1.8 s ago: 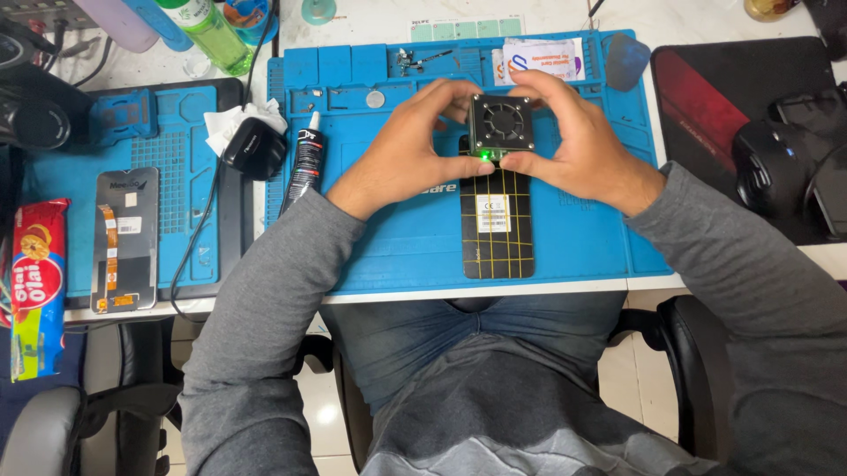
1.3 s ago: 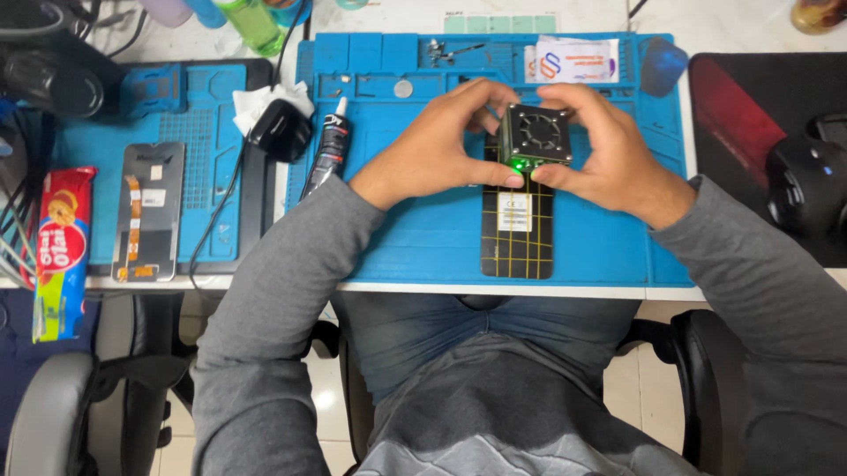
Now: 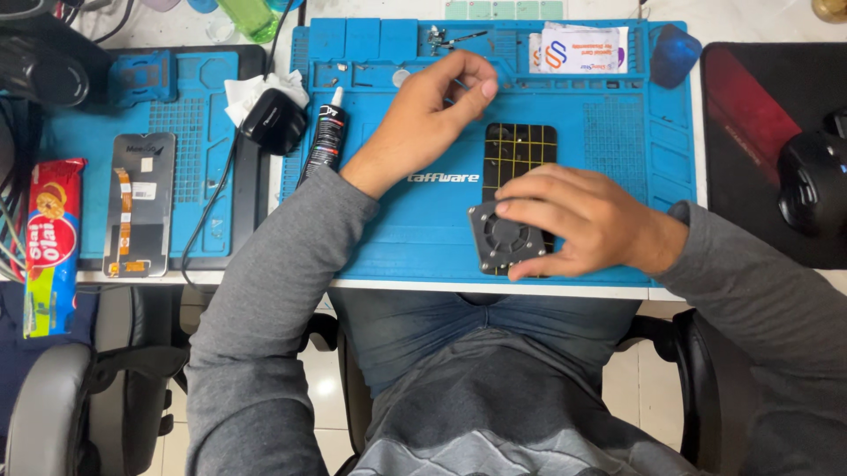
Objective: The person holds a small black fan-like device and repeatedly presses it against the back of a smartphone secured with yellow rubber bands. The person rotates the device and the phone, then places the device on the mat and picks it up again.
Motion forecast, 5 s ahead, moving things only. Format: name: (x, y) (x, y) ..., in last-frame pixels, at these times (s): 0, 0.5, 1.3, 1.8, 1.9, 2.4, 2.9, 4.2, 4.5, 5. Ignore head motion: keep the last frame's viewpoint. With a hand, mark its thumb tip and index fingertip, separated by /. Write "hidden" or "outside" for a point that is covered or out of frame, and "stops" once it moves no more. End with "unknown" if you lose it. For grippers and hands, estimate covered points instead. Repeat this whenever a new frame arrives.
small black and green fan device: (508, 235) (527, 152) (546, 151) (561, 145) (563, 147) (573, 118) (537, 178) (575, 137) (537, 176) (580, 124)
black smartphone with yellow rubber bands: (520, 193) (520, 193) (520, 193) (518, 196) (518, 196) (528, 195) (512, 156) stops
left hand: (490, 92)/(490, 86) (483, 123)/(484, 106) (496, 158)/(497, 125) (513, 159)/(526, 134) (516, 159)/(527, 127) (492, 98)/(558, 129) (461, 70)/(532, 97) (468, 78)/(547, 104) (469, 68)/(554, 108) (457, 67)/(542, 100)
right hand: (512, 279)/(503, 205) (519, 195)/(537, 119) (551, 192)/(559, 125) (559, 198)/(579, 122) (562, 199)/(583, 122) (575, 181)/(598, 87) (529, 232)/(498, 181) (552, 205)/(533, 166) (519, 224)/(496, 196) (548, 171)/(534, 120)

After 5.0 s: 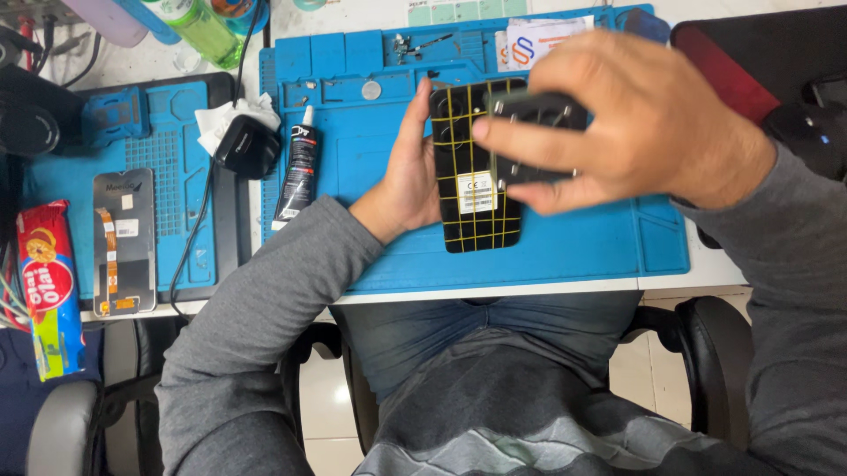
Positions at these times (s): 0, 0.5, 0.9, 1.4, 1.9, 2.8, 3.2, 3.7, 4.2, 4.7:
small black and green fan device: (537, 138) (500, 200) (532, 106) (478, 252) (512, 139) (552, 60) (564, 62) (559, 79) (562, 78) (562, 72)
left hand: (420, 85)/(510, 108) (413, 84)/(504, 106) (422, 92)/(512, 114) (423, 85)/(521, 107) (438, 92)/(512, 117) (440, 95)/(533, 116) (445, 94)/(537, 116) (443, 93)/(536, 120) (443, 92)/(536, 117) (438, 89)/(529, 116)
right hand: (514, 185)/(488, 139) (496, 243)/(463, 217) (521, 172)/(505, 106) (480, 295)/(443, 267) (497, 195)/(467, 160) (549, 117)/(542, 32) (558, 114)/(556, 29) (540, 137)/(524, 56) (553, 134)/(521, 77) (548, 131)/(515, 67)

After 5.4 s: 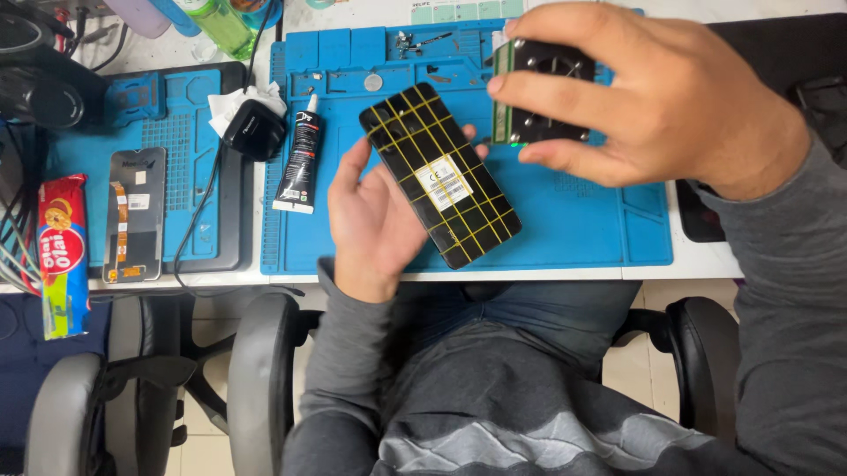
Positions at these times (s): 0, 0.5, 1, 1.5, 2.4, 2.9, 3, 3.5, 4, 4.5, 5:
small black and green fan device: (544, 93) (554, 127) (530, 202) (524, 230) (512, 152) (496, 259) (498, 216) (497, 228) (522, 135) (495, 192) (520, 143)
black smartphone with yellow rubber bands: (441, 176) (441, 161) (506, 200) (480, 186) (495, 191) (494, 185) (494, 187) (493, 186) (497, 189) stops
left hand: (366, 138)/(438, 110) (371, 138)/(442, 103) (456, 169)/(502, 161) (432, 169)/(490, 156) (448, 164)/(507, 160) (446, 171)/(499, 162) (446, 156)/(499, 159) (447, 165)/(499, 160) (449, 167)/(504, 161) (449, 165)/(494, 158) (455, 165)/(504, 157)
right hand: (521, 158)/(499, 85) (534, 194)/(511, 117) (535, 263)/(495, 205) (529, 289)/(487, 241) (508, 208)/(476, 174) (504, 313)/(465, 283) (510, 270)/(472, 240) (511, 272)/(479, 247) (513, 177)/(485, 142) (502, 242)/(463, 216) (510, 184)/(485, 153)

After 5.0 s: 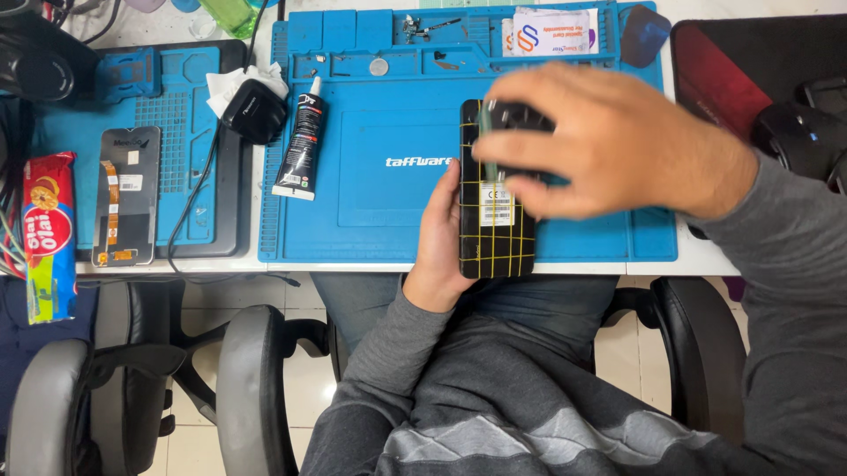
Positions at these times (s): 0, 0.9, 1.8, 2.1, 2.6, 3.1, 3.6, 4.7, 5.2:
small black and green fan device: (521, 140) (507, 175) (583, 102) (595, 89) (615, 133) (610, 147) (583, 226) (629, 121) (631, 117)
black smartphone with yellow rubber bands: (498, 189) (497, 189) (501, 192) (499, 190) (504, 185) (506, 183) (501, 181) (522, 187) (521, 182)
left hand: (452, 161)/(503, 153) (451, 165)/(499, 156) (456, 164)/(521, 149) (450, 161)/(520, 148) (459, 158)/(526, 144) (461, 157)/(528, 144) (457, 157)/(520, 143) (485, 167)/(525, 141) (482, 160)/(521, 135)
right hand: (510, 182)/(485, 150) (497, 225)/(481, 186) (552, 168)/(557, 93) (575, 145)/(586, 71) (590, 191)/(604, 121) (583, 209)/(572, 174) (592, 273)/(550, 261) (595, 179)/(609, 134) (603, 166)/(607, 122)

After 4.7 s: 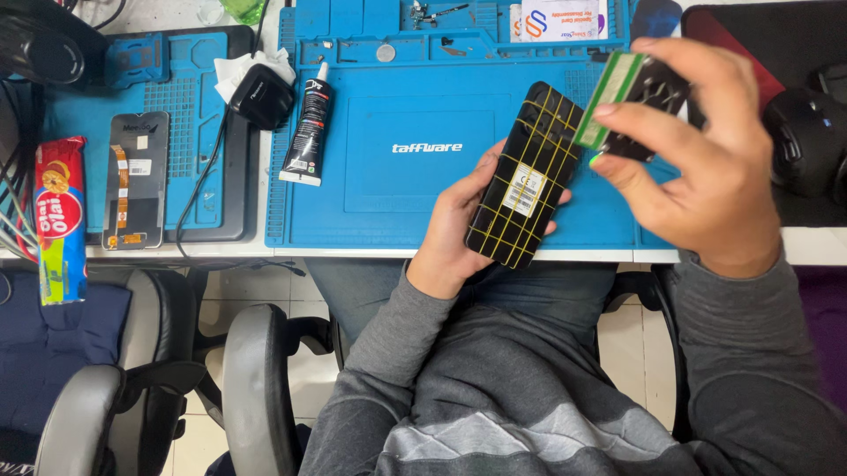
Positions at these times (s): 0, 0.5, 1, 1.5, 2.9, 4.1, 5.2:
small black and green fan device: (634, 106) (636, 102) (566, 198) (565, 189) (588, 152) (516, 241) (572, 49)
black smartphone with yellow rubber bands: (525, 176) (524, 171) (517, 168) (530, 174) (532, 182) (506, 154) (499, 158)
left hand: (488, 156)/(529, 130) (485, 149)/(525, 124) (474, 154)/(508, 129) (495, 160)/(523, 139) (499, 168)/(532, 149) (460, 143)/(499, 113) (447, 148)/(489, 112)
right hand: (599, 166)/(613, 119) (607, 153)/(611, 107) (570, 250)/(543, 213) (559, 243)/(546, 202) (569, 199)/(566, 160) (521, 292)/(500, 257) (558, 95)/(538, 48)

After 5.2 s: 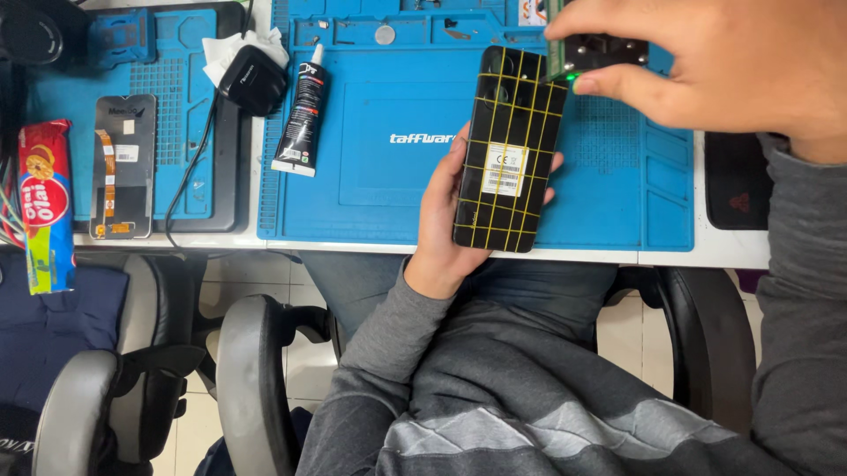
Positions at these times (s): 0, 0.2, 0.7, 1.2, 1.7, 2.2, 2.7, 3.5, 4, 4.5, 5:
small black and green fan device: (598, 37) (615, 44) (565, 198) (513, 195) (576, 37) (567, 162) (533, 160) (579, 129) (506, 197) (560, 37) (577, 92)
left hand: (457, 139)/(502, 102) (456, 139)/(500, 104) (455, 140)/(486, 110) (467, 144)/(494, 115) (472, 144)/(507, 113) (453, 140)/(478, 109) (474, 145)/(496, 119) (447, 136)/(483, 106) (469, 144)/(489, 115) (476, 143)/(508, 112) (457, 140)/(496, 110)
right hand: (579, 86)/(561, 35) (598, 99)/(572, 48) (579, 252)/(542, 220) (538, 225)/(506, 223) (586, 97)/(554, 52) (589, 211)/(550, 180) (556, 213)/(519, 179) (590, 182)/(555, 147) (534, 246)/(499, 222) (560, 93)/(541, 44) (579, 138)/(556, 99)

